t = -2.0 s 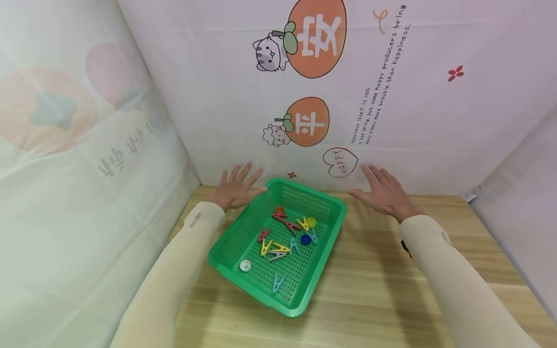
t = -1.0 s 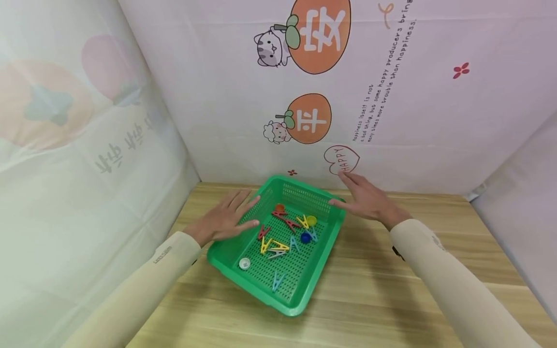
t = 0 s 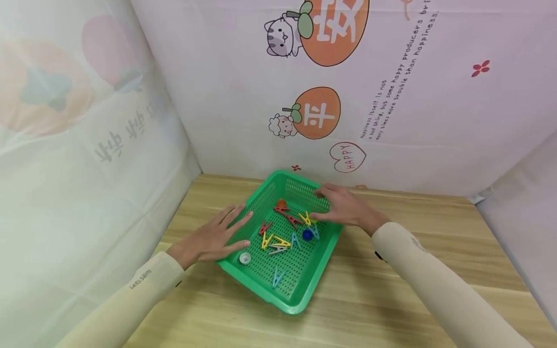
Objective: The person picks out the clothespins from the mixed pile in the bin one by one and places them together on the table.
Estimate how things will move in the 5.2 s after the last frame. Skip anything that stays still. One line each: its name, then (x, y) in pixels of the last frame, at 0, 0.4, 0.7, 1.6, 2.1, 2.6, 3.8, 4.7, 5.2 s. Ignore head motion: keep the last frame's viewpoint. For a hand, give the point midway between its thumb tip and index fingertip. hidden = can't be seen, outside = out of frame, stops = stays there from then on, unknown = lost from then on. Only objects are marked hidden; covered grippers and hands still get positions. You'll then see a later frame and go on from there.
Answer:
red clothespin: (293, 221) (293, 221) (293, 221) (293, 221) (292, 220) (292, 221) (308, 199) (362, 187) (387, 200)
right hand: (317, 206) (308, 213) (304, 213) (301, 217) (303, 224) (304, 227) (319, 204) (372, 193) (395, 207)

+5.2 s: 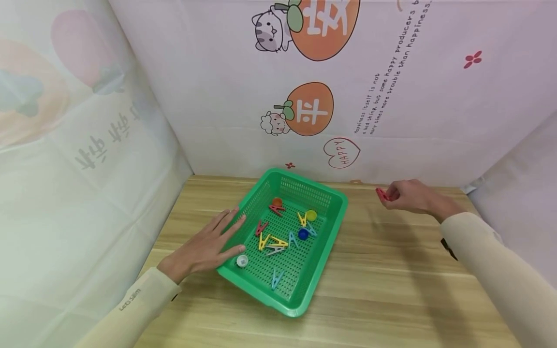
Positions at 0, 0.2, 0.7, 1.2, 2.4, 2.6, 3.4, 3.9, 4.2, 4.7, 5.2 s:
red clothespin: (382, 196) (384, 202) (384, 216) (380, 222) (377, 224) stops
right hand: (391, 203) (393, 209) (393, 223) (390, 230) (384, 218) (376, 211) (339, 201) (315, 217) (303, 227) (284, 229) (270, 233)

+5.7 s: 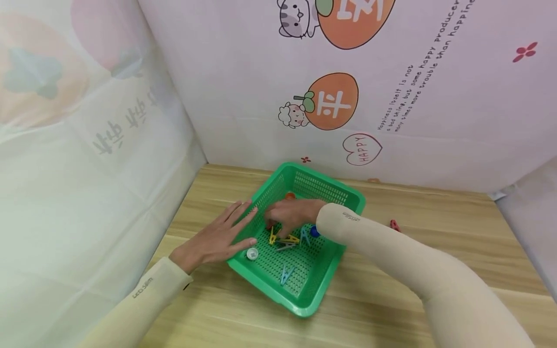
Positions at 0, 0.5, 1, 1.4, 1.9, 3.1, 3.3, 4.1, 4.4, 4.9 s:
yellow clothespin: (273, 236) (273, 236) (273, 235) (274, 234) (272, 231) (308, 203) (322, 199) (376, 198) (390, 201) (411, 211)
right hand: (278, 235) (279, 236) (281, 234) (284, 233) (282, 229) (324, 204) (337, 201) (389, 203) (403, 208) (422, 218)

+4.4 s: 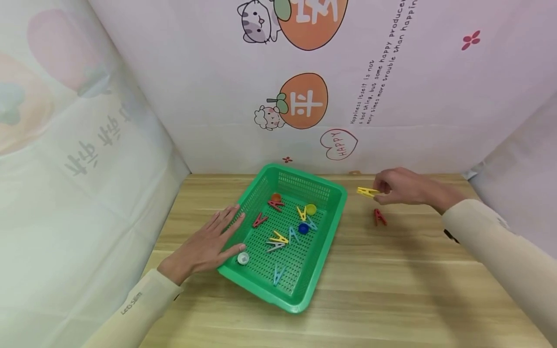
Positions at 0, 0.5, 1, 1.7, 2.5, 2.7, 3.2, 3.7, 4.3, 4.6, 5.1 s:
yellow clothespin: (367, 192) (389, 200) (402, 209) (398, 215) (396, 214) (396, 214) (397, 214) (392, 215) stops
right hand: (380, 197) (399, 205) (413, 216) (409, 223) (407, 227) (407, 228) (411, 224) (395, 210) (361, 201) (350, 199) (327, 204)

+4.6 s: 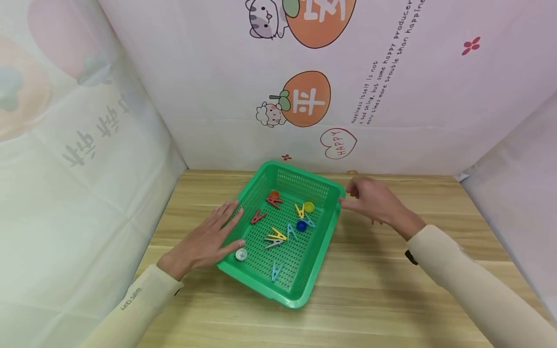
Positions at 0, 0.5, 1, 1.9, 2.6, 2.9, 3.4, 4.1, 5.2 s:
right hand: (350, 198) (326, 202) (310, 211) (303, 229) (290, 237) (297, 237) (301, 235) (298, 243) (304, 231)

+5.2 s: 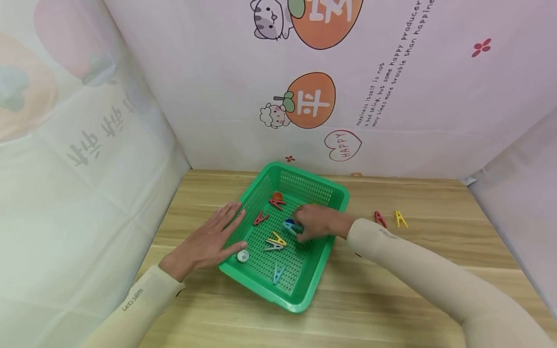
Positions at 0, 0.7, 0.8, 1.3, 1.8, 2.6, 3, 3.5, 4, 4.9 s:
light blue clothespin: (291, 227) (313, 205) (316, 205) (347, 198) (387, 201) (421, 209) (422, 213) (420, 217) stops
right hand: (306, 234) (327, 213) (331, 212) (361, 207) (397, 209) (431, 218) (433, 222) (431, 223) (427, 227) (428, 227)

